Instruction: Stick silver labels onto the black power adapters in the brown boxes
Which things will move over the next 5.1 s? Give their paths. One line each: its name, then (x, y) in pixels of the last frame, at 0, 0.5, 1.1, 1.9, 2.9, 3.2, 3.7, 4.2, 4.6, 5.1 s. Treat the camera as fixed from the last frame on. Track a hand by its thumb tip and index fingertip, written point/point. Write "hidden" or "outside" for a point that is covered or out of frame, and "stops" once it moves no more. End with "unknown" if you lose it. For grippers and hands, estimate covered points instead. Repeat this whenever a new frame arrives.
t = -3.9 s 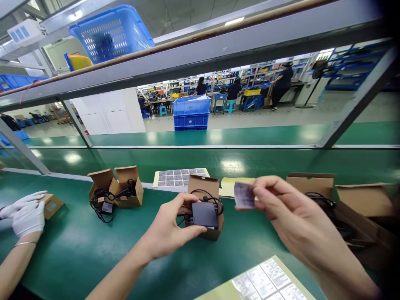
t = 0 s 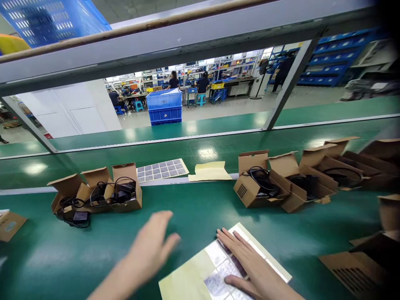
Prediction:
yellow sheet of silver labels: (219, 269) (235, 270) (239, 274) (220, 263) stops
silver label: hidden hidden hidden (300, 265) (223, 153) (216, 169) (230, 151) (221, 134) (255, 146) (223, 208)
black power adapter with cable: (262, 183) (262, 183) (262, 183) (262, 183) (262, 183) (203, 194) (205, 173) (202, 174) (201, 181) (214, 209)
brown cardboard box: (256, 182) (256, 182) (256, 182) (256, 182) (205, 200) (206, 203) (207, 193) stops
left hand: (168, 229)/(167, 211) outside/(233, 272) (245, 295)/(238, 289) (226, 227)/(214, 219) (190, 193)/(195, 185) (203, 178)/(205, 180) (217, 184)/(207, 161) (203, 187)/(205, 167) (202, 195)/(199, 174) (214, 225)/(211, 198)
right hand: (227, 279)/(216, 236) (236, 273)/(230, 259) (246, 286)/(245, 291) (327, 279)/(326, 283) (227, 180)/(225, 161) (229, 198)/(222, 173) (215, 170)/(230, 152) (222, 184)/(226, 144) (264, 158)/(264, 148) (227, 197)/(229, 206)

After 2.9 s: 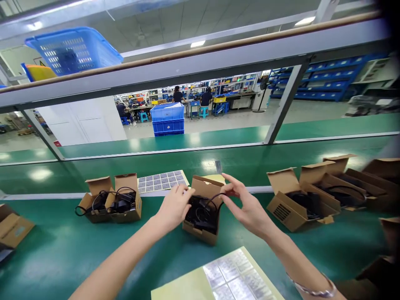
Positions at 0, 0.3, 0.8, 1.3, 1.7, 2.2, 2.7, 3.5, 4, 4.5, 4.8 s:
silver label: (219, 167) (212, 183) (226, 166) (215, 151) (245, 163) (215, 221) (210, 224) (207, 225) (212, 228) (213, 220) (221, 215)
black power adapter with cable: (202, 212) (202, 208) (204, 187) (200, 189) (199, 195) (210, 222) (208, 225) (207, 224) (211, 227) (213, 219) (220, 215)
left hand: (189, 205)/(194, 197) (201, 191)/(203, 193) (213, 197)/(204, 174) (199, 200)/(201, 180) (197, 208)/(196, 187) (209, 239)/(206, 211) (206, 241)/(204, 213) (207, 241)/(203, 214) (206, 241)/(204, 215) (210, 230)/(207, 207) (214, 224)/(213, 203)
right hand: (223, 194)/(221, 175) (224, 213)/(218, 186) (211, 184)/(227, 167) (216, 198)/(220, 160) (253, 174)/(255, 165) (219, 211)/(222, 220) (215, 215)/(220, 225) (216, 216)/(219, 227) (209, 212)/(214, 201) (213, 215)/(211, 215) (230, 207)/(221, 213)

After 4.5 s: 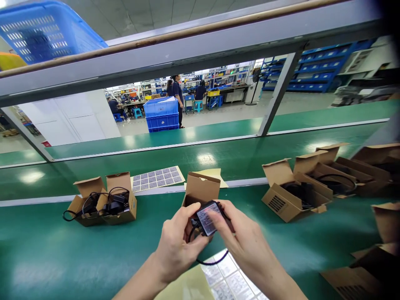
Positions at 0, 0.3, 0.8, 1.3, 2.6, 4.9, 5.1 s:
yellow sheet of silver labels: (216, 281) (216, 281) (216, 281) (216, 281) outside (189, 286) (189, 286)
silver label: (209, 218) (217, 212) (150, 199) (105, 206) hidden hidden hidden
black power adapter with cable: (209, 218) (217, 212) (149, 200) (106, 207) (103, 211) stops
brown cardboard box: (201, 203) (201, 203) (150, 202) (106, 205) (106, 208) stops
brown cardboard box: (286, 193) (286, 193) (286, 193) (274, 188) (175, 208) stops
black power adapter with cable: (298, 193) (298, 193) (298, 193) (285, 192) (176, 211) stops
silver label: hidden hidden hidden hidden hidden (257, 256) (194, 181)
left hand: (207, 230)/(203, 206) (211, 222)/(209, 201) (148, 206)/(150, 198) (102, 209)/(109, 200) outside (181, 254)/(186, 243) (166, 206)/(167, 208)
right hand: (209, 213)/(208, 213) (227, 203)/(217, 210) (213, 213)/(212, 204) (268, 194)/(263, 197) outside (278, 272)/(272, 254) (194, 208)/(196, 180)

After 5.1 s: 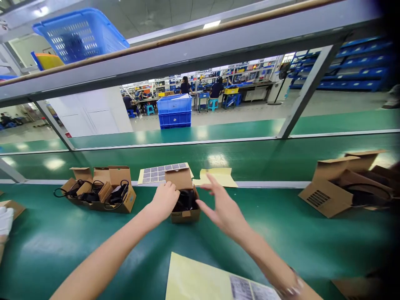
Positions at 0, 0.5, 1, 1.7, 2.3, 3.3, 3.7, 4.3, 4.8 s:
brown cardboard box: (184, 200) (183, 206) (182, 205) (174, 200) stops
black power adapter with cable: (186, 201) (183, 203) (182, 202) (173, 195) (175, 195) (172, 203) (166, 197) (174, 204) (172, 203)
silver label: (204, 174) (183, 173) (182, 173) (169, 171) (182, 163) (187, 160) (206, 175) (174, 202) (172, 202)
left hand: (174, 196)/(175, 199) (177, 187)/(179, 190) (181, 198)/(183, 196) (167, 193)/(172, 192) (170, 192)/(172, 191) (171, 212)/(169, 195) (166, 208)/(162, 193) (179, 217)/(170, 198) (181, 219)/(170, 199)
right hand: (201, 199)/(205, 174) (196, 195)/(185, 176) (189, 206)/(185, 177) (184, 197)/(176, 178) (187, 189)/(181, 168) (195, 193)/(194, 167) (213, 168)/(216, 170) (180, 195)/(184, 203) (180, 195)/(184, 204)

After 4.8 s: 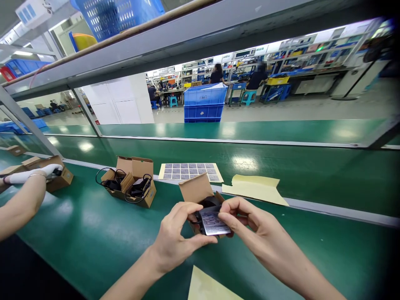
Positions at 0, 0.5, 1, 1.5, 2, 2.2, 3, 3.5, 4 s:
yellow sheet of silver labels: (209, 287) (209, 287) (209, 287) (209, 287) (209, 287) (209, 287) (199, 283) (194, 280) (214, 294)
brown cardboard box: (204, 207) (204, 207) (204, 207) (204, 207) (189, 201) (169, 194) (149, 185) stops
black power adapter with cable: (211, 221) (212, 221) (216, 222) (233, 226) (195, 211) (172, 200) (147, 189) stops
silver label: (214, 222) (214, 221) (219, 223) (235, 227) (196, 212) (174, 202) (144, 190) stops
brown cardboard box: outside outside outside outside outside outside outside (240, 211) (242, 219)
black power adapter with cable: hidden hidden hidden hidden hidden hidden outside (243, 214) (242, 218)
left hand: (218, 240)/(203, 210) (217, 236)/(205, 210) (218, 234)/(210, 211) (228, 236)/(220, 211) (197, 224)/(190, 210) (169, 209)/(169, 197) unknown
right hand: (220, 210)/(223, 221) (218, 211)/(220, 209) (217, 211)/(208, 205) (248, 213)/(225, 201) (207, 211)/(214, 193) (203, 208)/(200, 193) (341, 265)/(322, 255) (226, 237)/(223, 223) (229, 298)/(232, 274)

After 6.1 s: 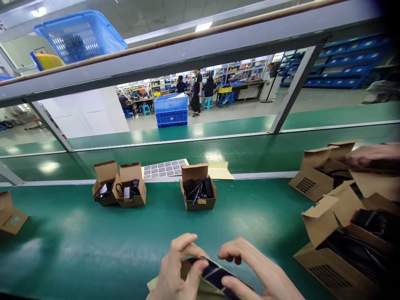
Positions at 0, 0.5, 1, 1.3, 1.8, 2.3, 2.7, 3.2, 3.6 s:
yellow sheet of silver labels: (203, 279) (208, 276) (210, 277) (212, 282) (209, 281) (210, 275) (196, 264) (200, 247) (200, 247)
silver label: hidden hidden hidden hidden hidden hidden (206, 254) (252, 218) (244, 164)
left hand: (200, 262)/(193, 237) (203, 262)/(205, 272) (206, 257)/(206, 270) (209, 267)/(209, 274) (204, 262)/(205, 269) (203, 254)/(204, 267) (210, 229)/(204, 251) (210, 220)/(203, 222) (189, 180)/(188, 178)
right hand: (218, 269)/(220, 266) (220, 254)/(215, 258) unknown

